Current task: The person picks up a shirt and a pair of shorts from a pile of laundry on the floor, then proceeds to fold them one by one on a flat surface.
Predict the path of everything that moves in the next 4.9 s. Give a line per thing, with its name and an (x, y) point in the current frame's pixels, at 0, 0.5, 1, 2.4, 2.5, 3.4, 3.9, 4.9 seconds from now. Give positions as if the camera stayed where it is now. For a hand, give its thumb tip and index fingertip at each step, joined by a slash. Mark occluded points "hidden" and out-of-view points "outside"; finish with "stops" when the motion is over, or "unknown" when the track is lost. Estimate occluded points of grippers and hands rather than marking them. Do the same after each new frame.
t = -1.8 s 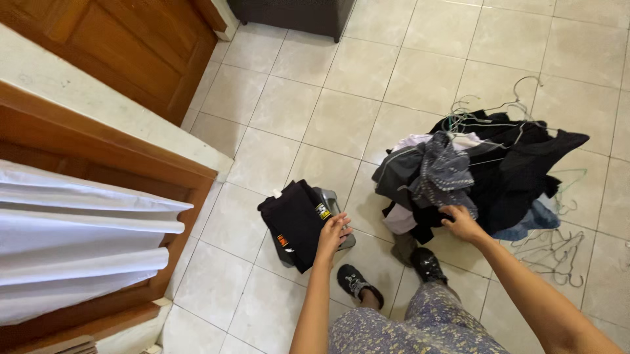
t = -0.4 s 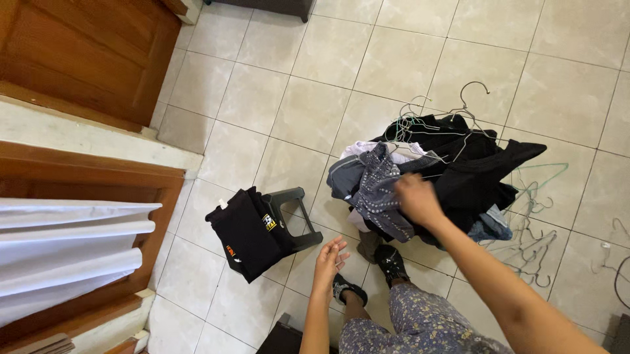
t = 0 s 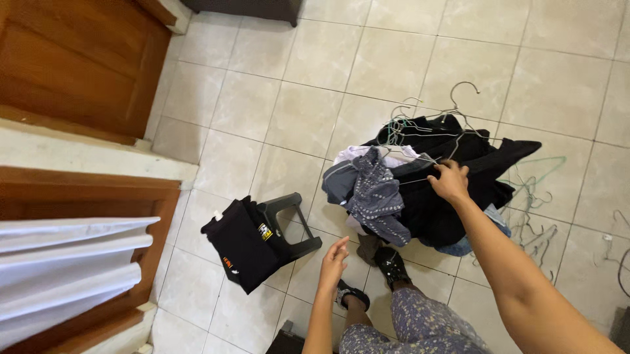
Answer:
black long-sleeved shirt: (463, 187) (451, 196) (462, 210) (526, 298) (533, 306) outside outside (534, 346)
thin wire hanger: (455, 150) (451, 159) (505, 179) outside outside outside outside outside
left hand: (343, 249)/(347, 240) (372, 226)/(374, 219) (378, 228)/(380, 221) (443, 285)/(451, 274) (447, 285)/(455, 274) outside outside (578, 325)/(582, 315)
right hand: (427, 178)/(431, 167) (438, 194)/(442, 192) (499, 205)/(493, 206) outside outside outside outside outside

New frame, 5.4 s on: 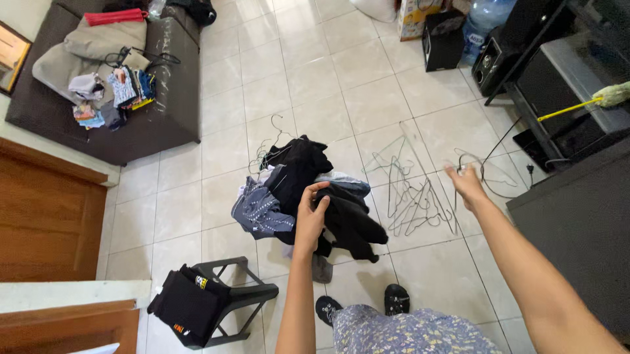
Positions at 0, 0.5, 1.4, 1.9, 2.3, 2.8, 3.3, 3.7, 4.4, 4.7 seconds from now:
black long-sleeved shirt: (349, 224) (357, 235) (387, 207) (361, 197) (311, 224) (200, 222) (157, 250) (128, 290) (168, 250) (198, 241)
left hand: (328, 199)/(327, 186) (351, 198)/(354, 186) (364, 186)/(369, 166) (410, 229)/(416, 220) (247, 188)/(248, 184) (178, 237)/(181, 233) (180, 272)/(156, 268) (151, 303)/(117, 303) (192, 292)/(177, 284) (190, 286)/(190, 269)
right hand: (447, 166)/(455, 167) (404, 202)/(391, 206) (371, 180)/(365, 179) (342, 191)/(337, 187) (298, 225)/(288, 219) (191, 180)/(183, 173) (125, 307)/(109, 270) (133, 314)/(115, 277) (151, 217)/(129, 204) (186, 161)/(169, 146)

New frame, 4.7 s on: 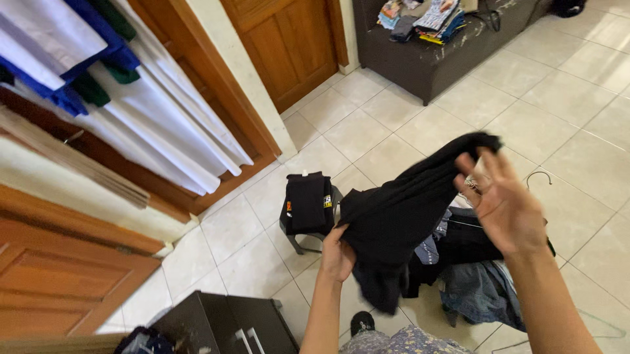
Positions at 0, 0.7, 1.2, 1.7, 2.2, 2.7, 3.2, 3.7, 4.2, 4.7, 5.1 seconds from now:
black long-sleeved shirt: (399, 216) (371, 281) (301, 343) outside outside outside (185, 341) (173, 303) (154, 309) (123, 293) (165, 258)
left hand: (346, 224)/(357, 212) (341, 270)/(348, 259) (280, 340)/(267, 305) outside outside outside (179, 295)/(177, 299) (193, 268)/(195, 282) outside (169, 351)/(156, 350) outside
right hand: (497, 176)/(490, 142) (394, 271)/(393, 255) (308, 305)/(288, 292) (174, 322)/(184, 322) (81, 330)/(93, 335) outside (208, 323)/(200, 331) (170, 345)/outside (139, 246)/(133, 260) (60, 269)/outside (94, 147)/(100, 153)

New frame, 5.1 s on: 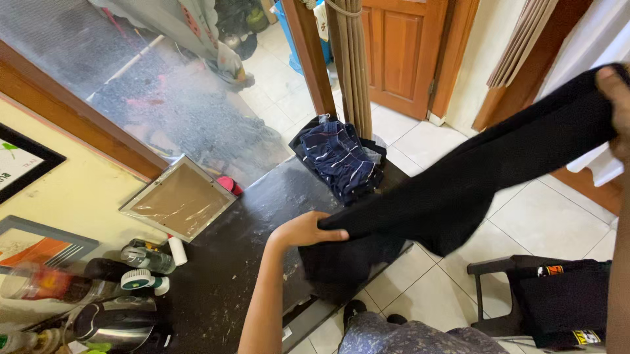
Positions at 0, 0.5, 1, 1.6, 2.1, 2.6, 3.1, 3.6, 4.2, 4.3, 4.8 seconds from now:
black long-sleeved shirt: (443, 197) (382, 224) (414, 227) (428, 217) (393, 230) (424, 249) (415, 190) (435, 171) (379, 244) (395, 233) (422, 229)
left hand: (342, 230)/(336, 220) (381, 191)/(383, 183) (358, 229)/(350, 204) (346, 204)/(356, 205) (448, 225)/(437, 219) (387, 205)/(386, 215) (352, 203)/(350, 199) (349, 220)/(355, 199) (372, 176)/(399, 181) (405, 190)/(421, 196) (344, 187)/(357, 205)
right hand: (598, 77)/(584, 83) (404, 222)/(402, 182) (433, 179)/(420, 173) (511, 174)/(503, 172) (403, 242)/(394, 229) (400, 248)/(391, 229) (512, 128)/(490, 120) (517, 121)/(512, 113) (403, 218)/(389, 220) (388, 231)/(377, 231) (420, 236)/(408, 228)

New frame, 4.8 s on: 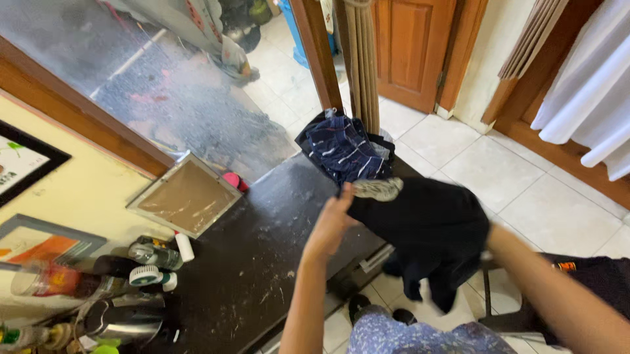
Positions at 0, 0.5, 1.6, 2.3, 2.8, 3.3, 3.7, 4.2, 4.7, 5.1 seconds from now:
black long-sleeved shirt: (428, 226) (420, 203) (320, 184) (389, 193) (336, 225) (316, 219) (306, 183) (300, 231) (306, 240) (303, 240)
left hand: (349, 182)/(362, 201) (275, 175)/(296, 179) (391, 173)/(378, 170) (298, 188)/(287, 201) (242, 168)/(225, 176) (242, 179)/(221, 185) (205, 233)/(201, 235) (239, 274)/(241, 283) (266, 297)/(259, 306) (264, 291)/(258, 305)
right hand: (426, 233)/(414, 225) (531, 184)/(511, 169) (409, 199)/(398, 169) (466, 102)/(464, 107) (386, 195)/(389, 178) (380, 180)/(371, 168) (382, 78)/(371, 69) (239, 208)/(222, 200) (364, 239)/(374, 222) (360, 246)/(375, 235)

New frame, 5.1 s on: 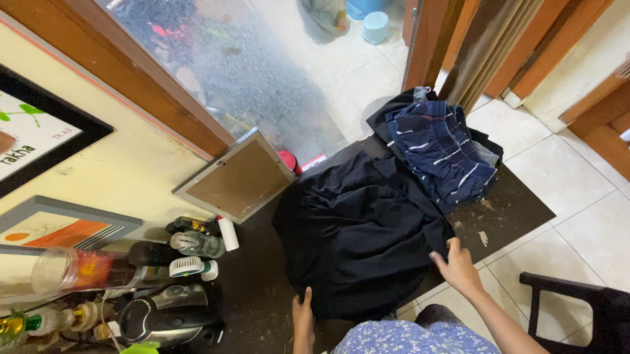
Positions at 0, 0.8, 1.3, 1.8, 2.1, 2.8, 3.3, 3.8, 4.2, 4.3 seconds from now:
black long-sleeved shirt: (359, 234) (366, 239) (412, 265) (437, 251) (472, 248) (462, 246) (476, 257) (461, 219) (421, 181) (420, 206)
left hand: (309, 286)/(298, 296) (206, 249)/(194, 236) (249, 250)/(223, 229) (228, 265)/(198, 260) (269, 260)/(235, 244) (255, 270)/(245, 258) (282, 273)/(285, 258) (255, 202)/(255, 207) (141, 227)/(132, 231) (139, 244)/(130, 249)
right hand: (432, 255)/(450, 244) (535, 170)/(515, 179) (571, 188)/(561, 170) (598, 162)/(577, 147) outside outside outside outside outside outside

